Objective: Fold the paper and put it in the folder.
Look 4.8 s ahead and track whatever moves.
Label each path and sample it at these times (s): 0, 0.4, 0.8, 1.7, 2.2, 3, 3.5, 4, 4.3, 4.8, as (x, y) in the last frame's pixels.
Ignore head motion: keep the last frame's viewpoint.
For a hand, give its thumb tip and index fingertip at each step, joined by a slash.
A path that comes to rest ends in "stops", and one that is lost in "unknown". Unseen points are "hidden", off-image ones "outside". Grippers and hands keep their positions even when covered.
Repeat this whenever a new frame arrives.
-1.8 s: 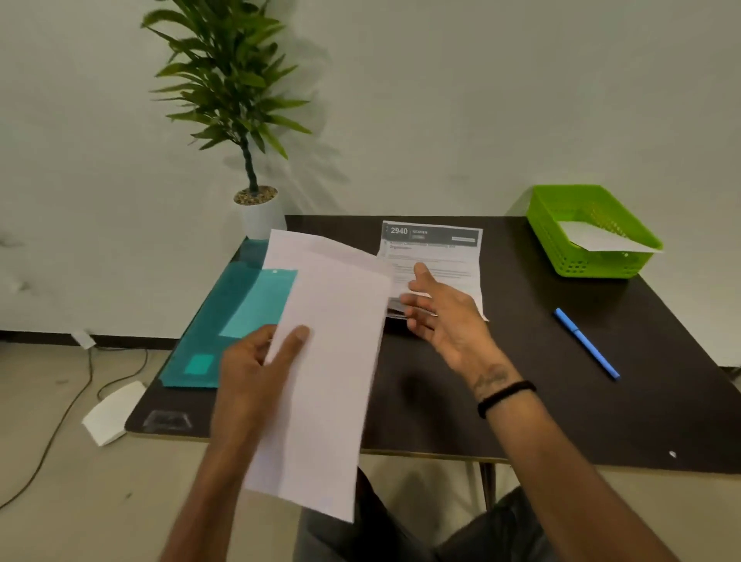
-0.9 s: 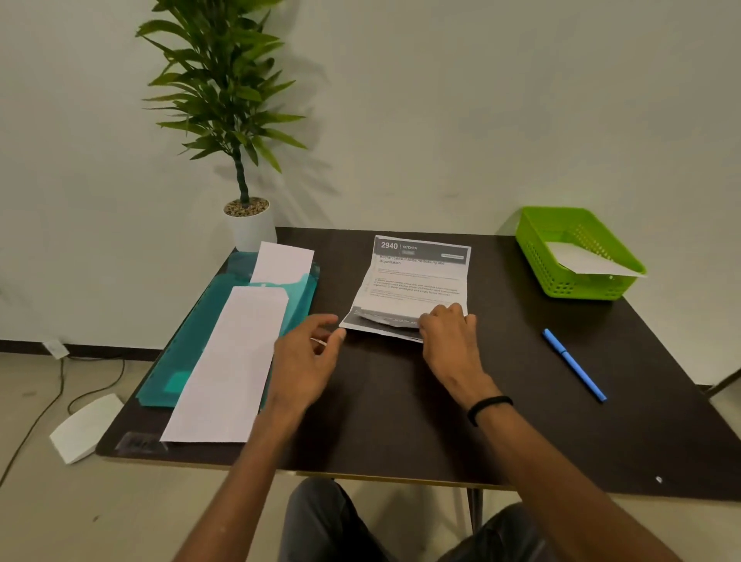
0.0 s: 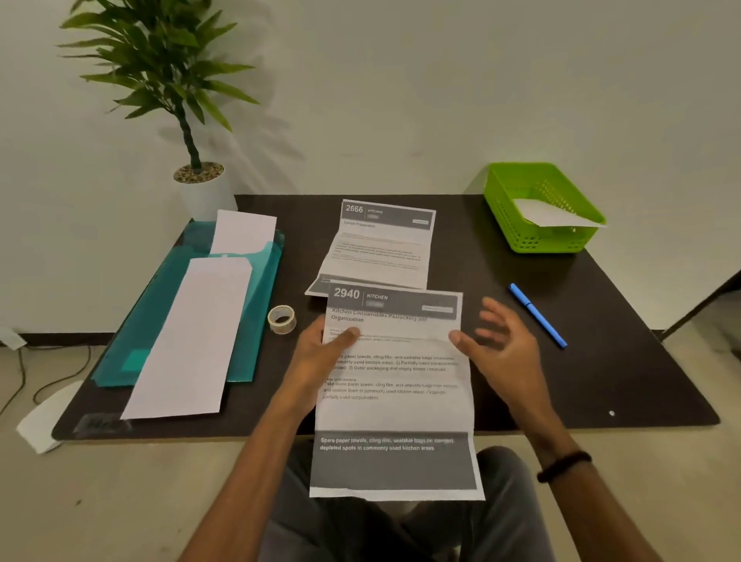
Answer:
printed sheet numbered 2940: (396, 388) (409, 387) (421, 398) (413, 392) (408, 389) (422, 388) (411, 368) (409, 383) (405, 387) (405, 381)
left hand: (358, 331)/(355, 317) (349, 329)/(353, 317) (337, 326)/(356, 328) (385, 348)/(380, 323) (385, 353)/(380, 322) (375, 363)/(366, 323) (367, 346)/(369, 336) (399, 389)/(392, 337) (398, 377)/(374, 336) (380, 388)/(358, 347)
right hand: (454, 337)/(476, 304) (456, 332)/(455, 327) (479, 330)/(464, 330) (436, 348)/(438, 328) (400, 358)/(418, 324) (444, 363)/(433, 318) (445, 345)/(432, 331) (394, 388)/(387, 359) (431, 360)/(437, 329) (437, 381)/(433, 337)

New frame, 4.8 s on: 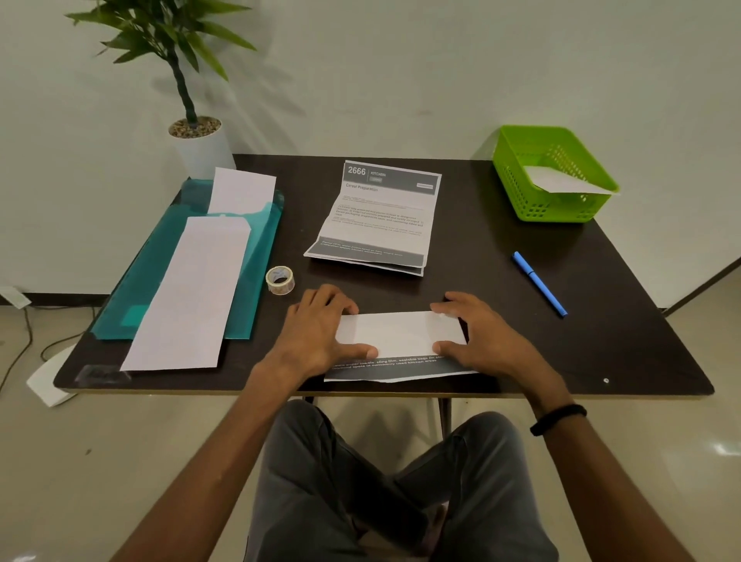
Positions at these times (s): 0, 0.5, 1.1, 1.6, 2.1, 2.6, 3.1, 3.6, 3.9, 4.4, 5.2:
long white envelope: (193, 291) (193, 291) (193, 291) (193, 291) (193, 291) (208, 293) (209, 297) (220, 297) (213, 295) (227, 284) (319, 359)
printed sheet numbered 2940: (402, 344) (406, 338) (411, 325) (404, 322) (408, 320) (405, 323) (407, 321) (419, 314) (417, 316) (442, 303) (485, 340)
left hand: (376, 350)/(356, 310) (385, 308)/(375, 302) (377, 323)/(384, 312) (378, 323)/(366, 292) (300, 295)/(297, 294) (227, 286)/(158, 274) (224, 267)/(176, 269) (241, 288)/(178, 263) (218, 277)/(180, 268) (233, 230)/(232, 231) (369, 337)/(351, 291)
right hand: (434, 345)/(432, 303) (425, 323)/(421, 284) (400, 332)/(406, 319) (422, 324)/(439, 294) (434, 339)/(450, 298) (419, 349)/(437, 310) (426, 344)/(442, 311) (451, 326)/(459, 310) (451, 327)/(456, 311) (478, 327)/(484, 314) (530, 355)/(540, 336)

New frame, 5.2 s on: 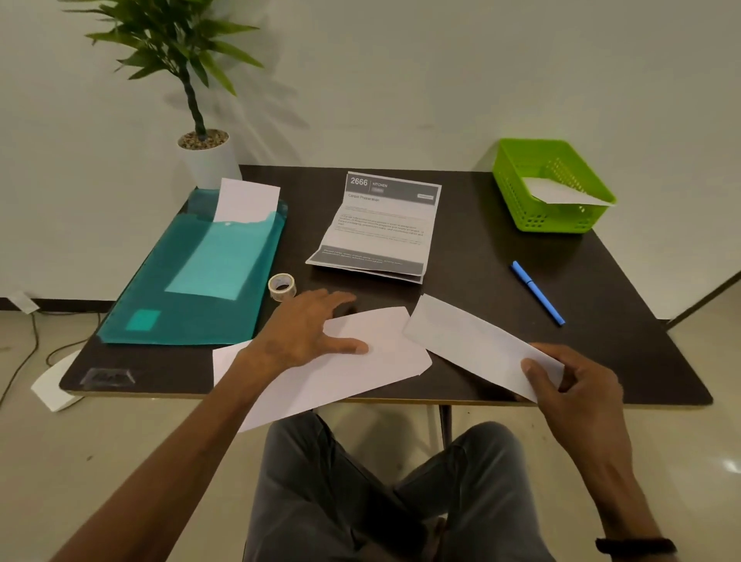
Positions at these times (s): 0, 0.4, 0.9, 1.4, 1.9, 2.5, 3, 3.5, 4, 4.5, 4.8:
long white envelope: (318, 365) (304, 374) (296, 379) (292, 374) (289, 382) (286, 379) (308, 367) (312, 367) (308, 371) (332, 402) (380, 418)
printed sheet numbered 2940: (483, 348) (471, 352) (461, 363) (444, 350) (404, 345) (391, 346) hidden hidden hidden hidden hidden
left hand: (368, 343)/(351, 298) (383, 391)/(359, 312) (381, 394)/(353, 313) (374, 393)/(354, 316) (375, 394)/(357, 317) (362, 405)/(352, 303) (383, 390)/(372, 290) (391, 388)/(375, 289) (390, 388)/(371, 300) (403, 366)/(370, 293) (379, 321)/(371, 305)
right hand: (527, 363)/(537, 344) (516, 367)/(521, 344) (501, 374)/(499, 354) (491, 350)/(481, 336) (414, 340)/(410, 320) (416, 338)/(424, 329) (396, 321)/(401, 313) (410, 317)/(411, 319) (387, 297)/(387, 303) (390, 338)/(401, 318) (395, 333)/(402, 310)

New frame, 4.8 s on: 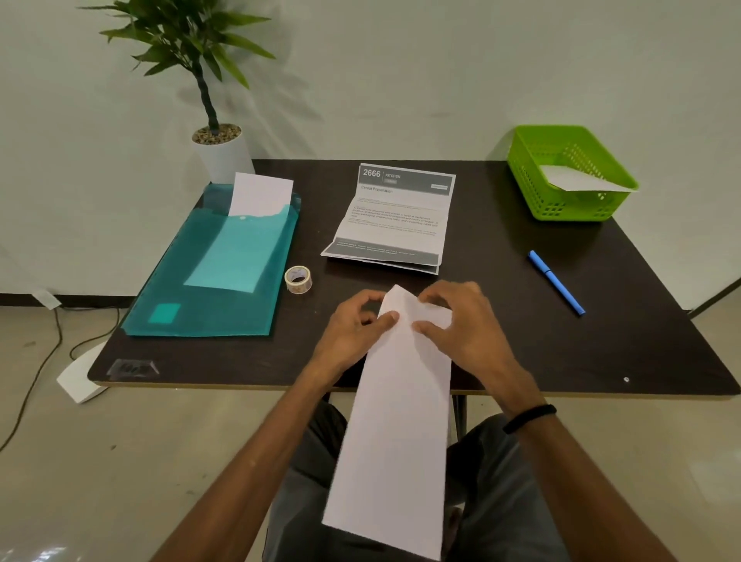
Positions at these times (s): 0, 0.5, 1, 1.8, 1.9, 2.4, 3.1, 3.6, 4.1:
long white envelope: (398, 408) (459, 380) (455, 397) (455, 396) (458, 395) (463, 385) (421, 314) stops
small roll of stamps: (299, 279) (299, 279) (299, 279) (299, 279) (299, 279) (299, 279) (299, 279) (298, 279) (414, 338)
left hand: (396, 312)/(387, 297) (401, 306)/(399, 291) (407, 321)/(411, 304) (418, 333)/(398, 303) (419, 335)/(398, 305) (423, 343)/(391, 314) (324, 329)/(340, 313) (313, 284)/(289, 268) (422, 353)/(429, 309)
right hand: (412, 323)/(419, 301) (444, 298)/(451, 265) (430, 334)/(431, 291) (432, 316)/(445, 290) (435, 316)/(452, 290) (508, 400)/(518, 384) (478, 353)/(464, 336) (481, 362)/(465, 343) (429, 343)/(434, 313)

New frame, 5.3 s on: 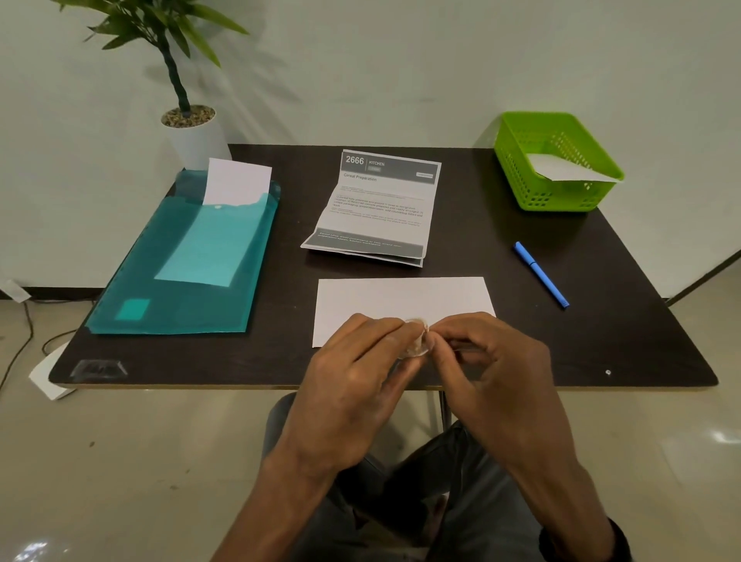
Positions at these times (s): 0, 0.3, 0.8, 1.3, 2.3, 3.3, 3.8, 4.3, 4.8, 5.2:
small roll of stamps: (415, 338) (410, 334) (295, 296) (284, 298) stops
orange postage stamp: hidden hidden (425, 310) (434, 317) (447, 342) (486, 281) (478, 284) stops
left hand: (418, 367)/(412, 322) (414, 363)/(407, 321) (301, 311)/(298, 284) (420, 328)/(427, 322) (444, 346)/(440, 340) (469, 299)/(464, 291) (472, 296)/(465, 271) (464, 300)/(471, 274) (467, 299)/(466, 272) (469, 306)/(470, 267)
right hand: (427, 346)/(424, 334) (424, 337)/(432, 333) (427, 316)/(428, 310) (426, 339)/(428, 319) (443, 345)/(452, 308) (495, 282)/(500, 278) (489, 289)/(490, 287) (492, 289)/(491, 288) (479, 283)/(491, 292) (482, 296)/(498, 301)

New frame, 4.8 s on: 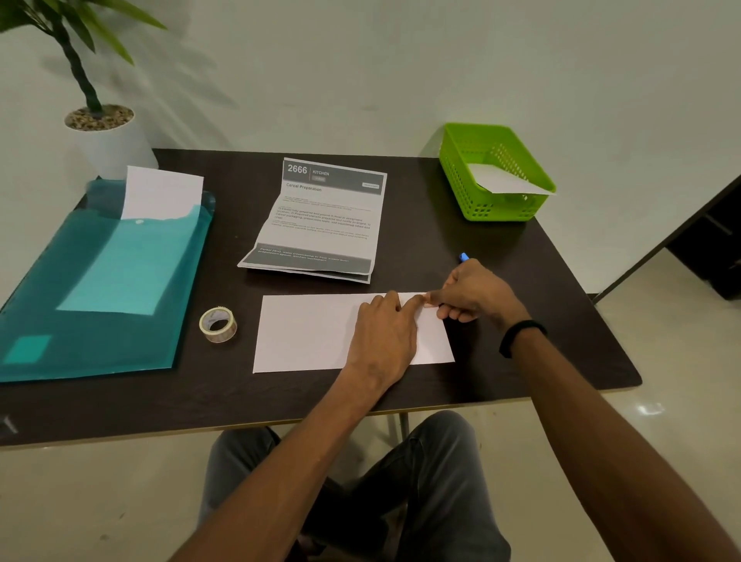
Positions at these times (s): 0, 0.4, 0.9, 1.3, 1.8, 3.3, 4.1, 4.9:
long white envelope: (352, 331) (352, 331) (352, 331) (355, 337) (354, 333) (347, 347) (374, 390) (474, 269)
orange postage stamp: (428, 299) (429, 300) (429, 300) (424, 302) (420, 300) (390, 273) (356, 301) (445, 160)
left hand: (416, 315)/(415, 286) (419, 320)/(417, 281) (415, 319)/(414, 287) (410, 321)/(409, 296) (336, 366)/(320, 291) (338, 364)/(287, 321) (343, 462)/(334, 408) (433, 314)/(430, 302)
right hand: (427, 297)/(439, 305) (431, 310)/(447, 314) (420, 306)/(442, 313) (442, 276)/(444, 308) (451, 274)/(447, 304) (396, 382)/(414, 364) (381, 447)/(391, 434) (493, 349)/(501, 336)

